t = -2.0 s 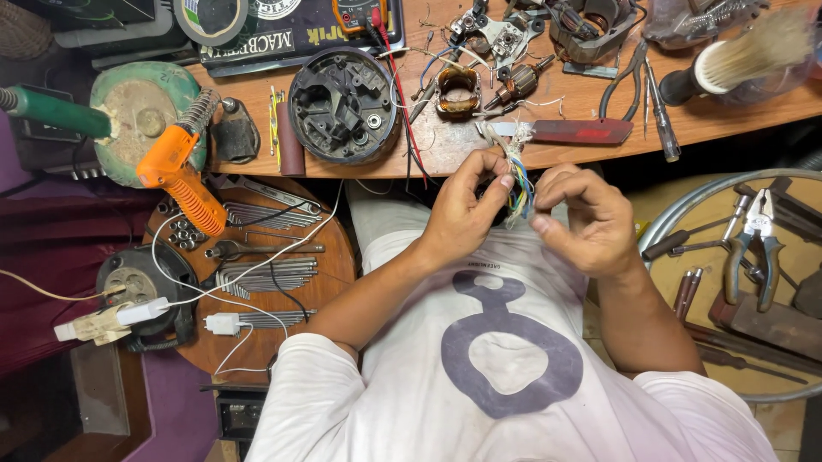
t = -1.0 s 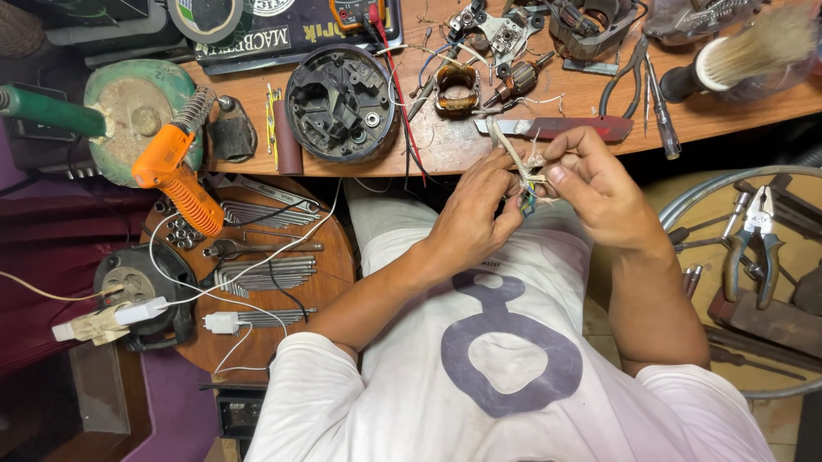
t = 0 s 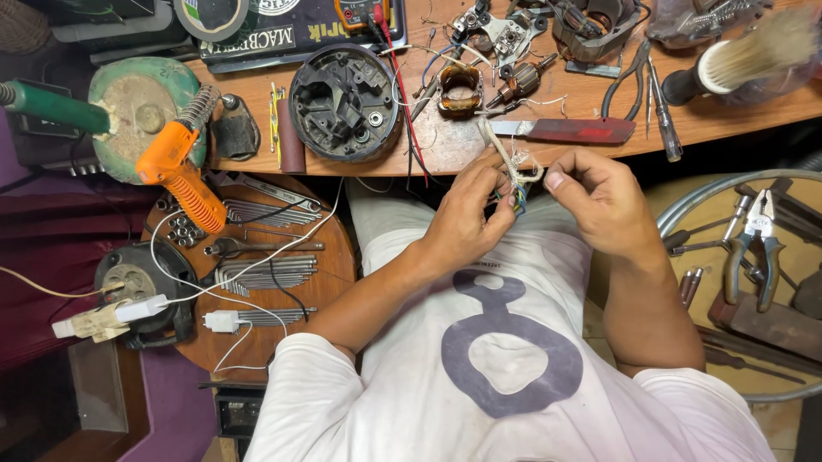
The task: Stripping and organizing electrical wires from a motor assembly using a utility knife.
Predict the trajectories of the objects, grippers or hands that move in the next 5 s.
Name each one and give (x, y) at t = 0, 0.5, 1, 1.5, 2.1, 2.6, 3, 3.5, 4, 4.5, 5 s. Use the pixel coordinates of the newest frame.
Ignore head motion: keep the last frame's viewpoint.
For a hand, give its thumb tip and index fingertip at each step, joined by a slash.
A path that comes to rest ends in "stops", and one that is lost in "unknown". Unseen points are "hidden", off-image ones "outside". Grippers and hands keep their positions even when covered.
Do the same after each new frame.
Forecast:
left hand: (513, 197)/(505, 194) (517, 201)/(509, 199) (512, 185)/(514, 172) (510, 183)/(515, 172) (521, 191)/(529, 181) (504, 184)/(511, 169) (510, 185)/(520, 171) (507, 180)/(515, 165) (502, 188)/(510, 169) (509, 189)/(511, 165) (516, 201)/(521, 169)
right hand: (549, 173)/(546, 183) (534, 187)/(544, 170) (502, 211)/(519, 212) (548, 166)/(547, 168) (587, 138)/(589, 140) (574, 158)/(574, 160) (529, 172)/(524, 165) (538, 184)/(537, 166) (597, 134)/(607, 139) (544, 187)/(546, 175) (566, 166)/(568, 167)

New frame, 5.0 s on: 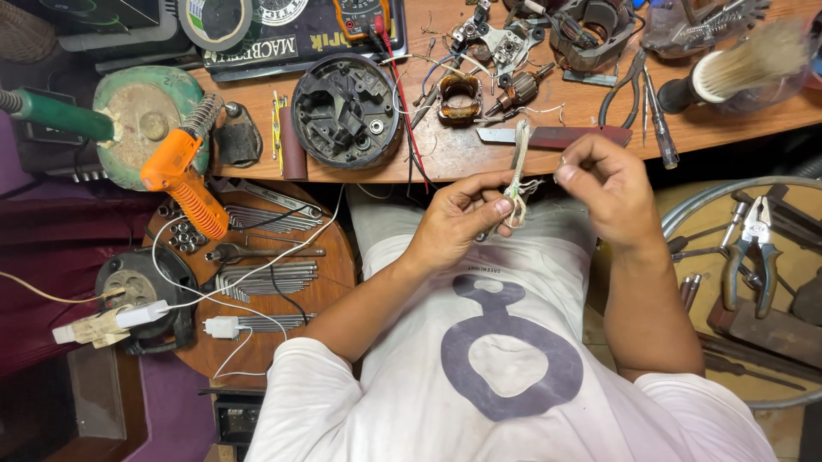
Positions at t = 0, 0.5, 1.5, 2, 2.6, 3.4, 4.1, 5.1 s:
red utility knife: (561, 136) (561, 136) (561, 136) (555, 147) (554, 194) (536, 235) (533, 233) (543, 211)
left hand: (513, 206)/(517, 175) (515, 201)/(518, 172) (498, 188)/(503, 176) (494, 190)/(505, 173) (503, 197)/(514, 163) (508, 206)/(506, 163) (514, 203)/(507, 160) (507, 211)/(514, 178)
right hand: (562, 171)/(564, 172) (531, 174)/(540, 181) (528, 213)/(530, 215) (562, 160)/(557, 136) (555, 209)/(553, 181) (544, 218)/(521, 188) (537, 213)/(523, 184) (544, 186)/(523, 190)

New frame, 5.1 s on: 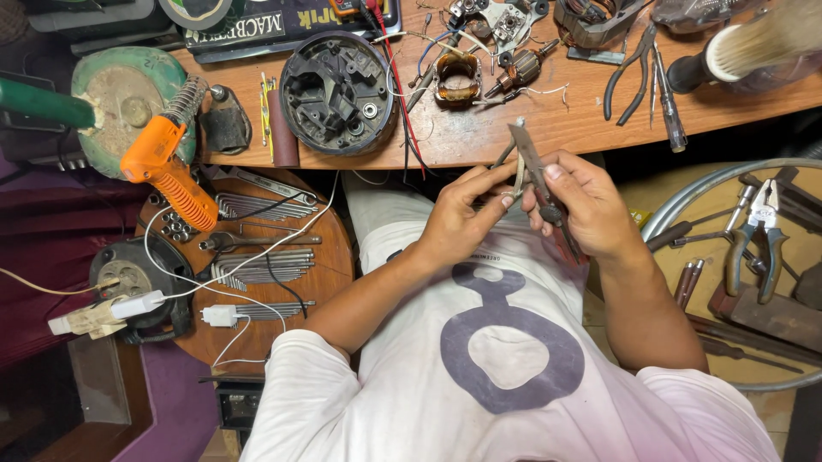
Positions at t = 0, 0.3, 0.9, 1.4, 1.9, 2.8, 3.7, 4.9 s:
white cable with colored wires: (519, 180) (509, 165) (514, 165) (526, 177) (511, 160) (506, 172) stops
red utility knife: (548, 199) (548, 200) (544, 204) (560, 168) (540, 192) (544, 181) (530, 200) (540, 228)
left hand: (510, 198)/(518, 163) (503, 190)/(504, 150) (511, 196)/(513, 153) (520, 202)/(523, 163) (501, 194)/(511, 153) (501, 191)/(509, 152) (499, 191)/(505, 145) (502, 190)/(506, 144)
right hand: (549, 171)/(527, 175) (538, 202)/(535, 152) (529, 205)/(521, 168) (570, 170)/(551, 151) (533, 195)/(530, 168) (558, 174)/(540, 158) (530, 198)/(518, 182) (540, 191)/(522, 173)

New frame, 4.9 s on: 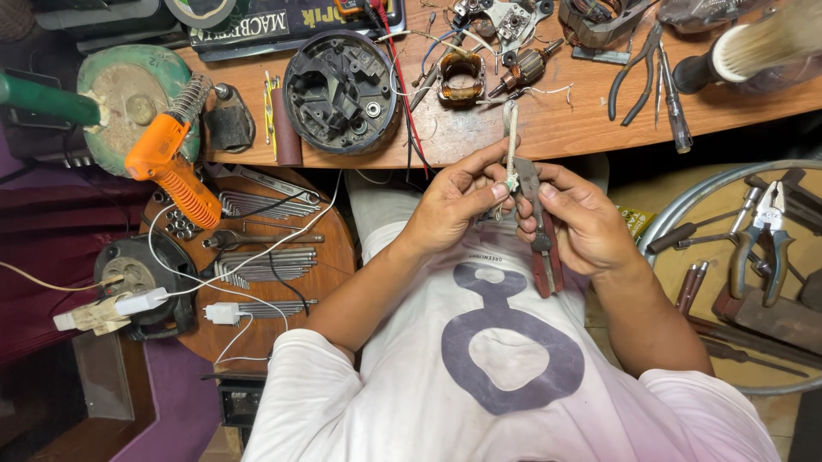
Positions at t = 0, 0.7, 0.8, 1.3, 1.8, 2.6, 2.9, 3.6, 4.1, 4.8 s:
red utility knife: (541, 228) (540, 204) (539, 202) (537, 193) (543, 196) (547, 201) (542, 197) (553, 203) (564, 176) (572, 210)
left hand: (502, 190)/(507, 145) (507, 193)/(502, 143) (507, 193)/(501, 145) (514, 198)/(510, 150) (509, 191)/(511, 148) (514, 196)/(511, 153) (517, 198)/(513, 156) (505, 190)/(510, 151) (507, 196)/(513, 154) (496, 184)/(513, 147)
right hand: (541, 192)/(522, 174) (522, 199)/(515, 168) (522, 197)/(515, 169) (540, 187)/(530, 173) (534, 202)/(530, 168) (529, 200)/(524, 175) (528, 194)/(524, 173) (520, 185)/(519, 179) (546, 169)/(544, 163) (574, 182)/(566, 170)

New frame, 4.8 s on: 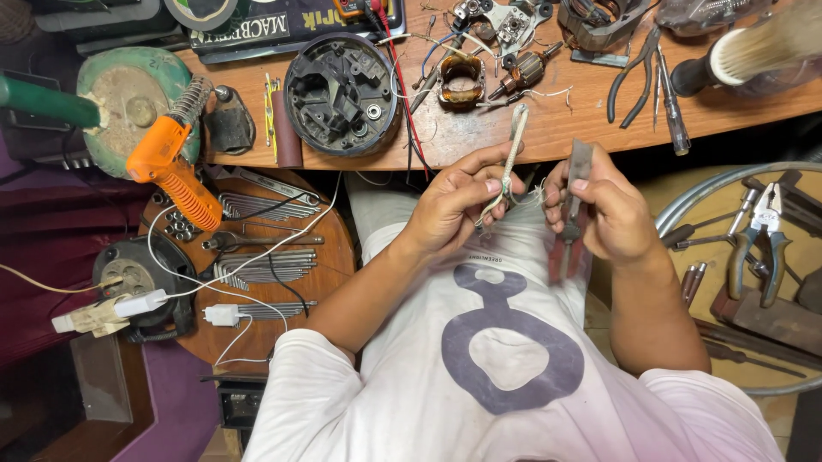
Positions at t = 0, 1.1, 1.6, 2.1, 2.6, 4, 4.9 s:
red utility knife: (572, 213) (537, 200) (545, 203) (545, 202) (543, 196) (554, 174) (542, 178)
left hand: (497, 186)/(514, 150) (508, 199)/(511, 157) (508, 202)/(510, 157) (511, 198)/(513, 155) (518, 202)/(522, 158) (511, 195)/(520, 155) (506, 195)/(516, 164)
right hand: (574, 185)/(566, 173) (523, 206)/(526, 192) (528, 200)/(527, 173) (529, 195)/(526, 166) (530, 194)/(527, 167) (563, 161)/(545, 165) (543, 165)/(536, 172)

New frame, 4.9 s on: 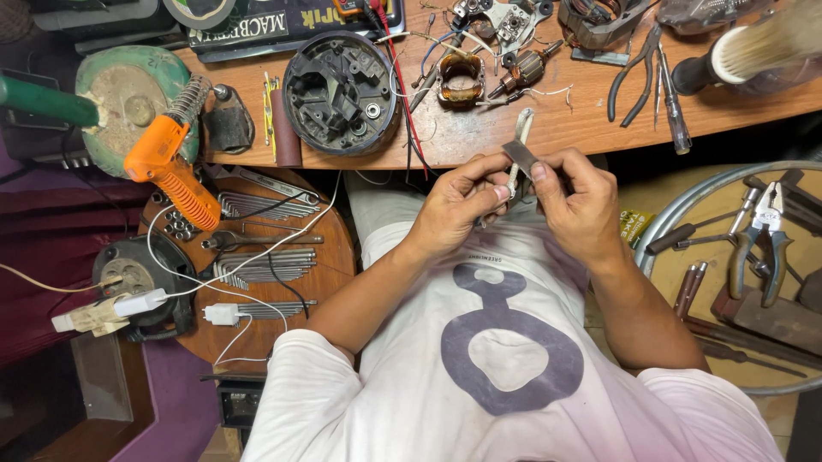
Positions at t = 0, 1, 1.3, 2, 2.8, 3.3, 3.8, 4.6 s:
red utility knife: (541, 176) (533, 190) (545, 176) (538, 172) (540, 173) (541, 173) (542, 170) (542, 165)
right hand: (542, 163)/(535, 170) (535, 183)/(536, 180) (552, 164)/(551, 161) (542, 168)/(540, 167) (543, 166)/(541, 162) (542, 169)/(543, 164) (544, 163)/(544, 163) (545, 158)/(545, 158)

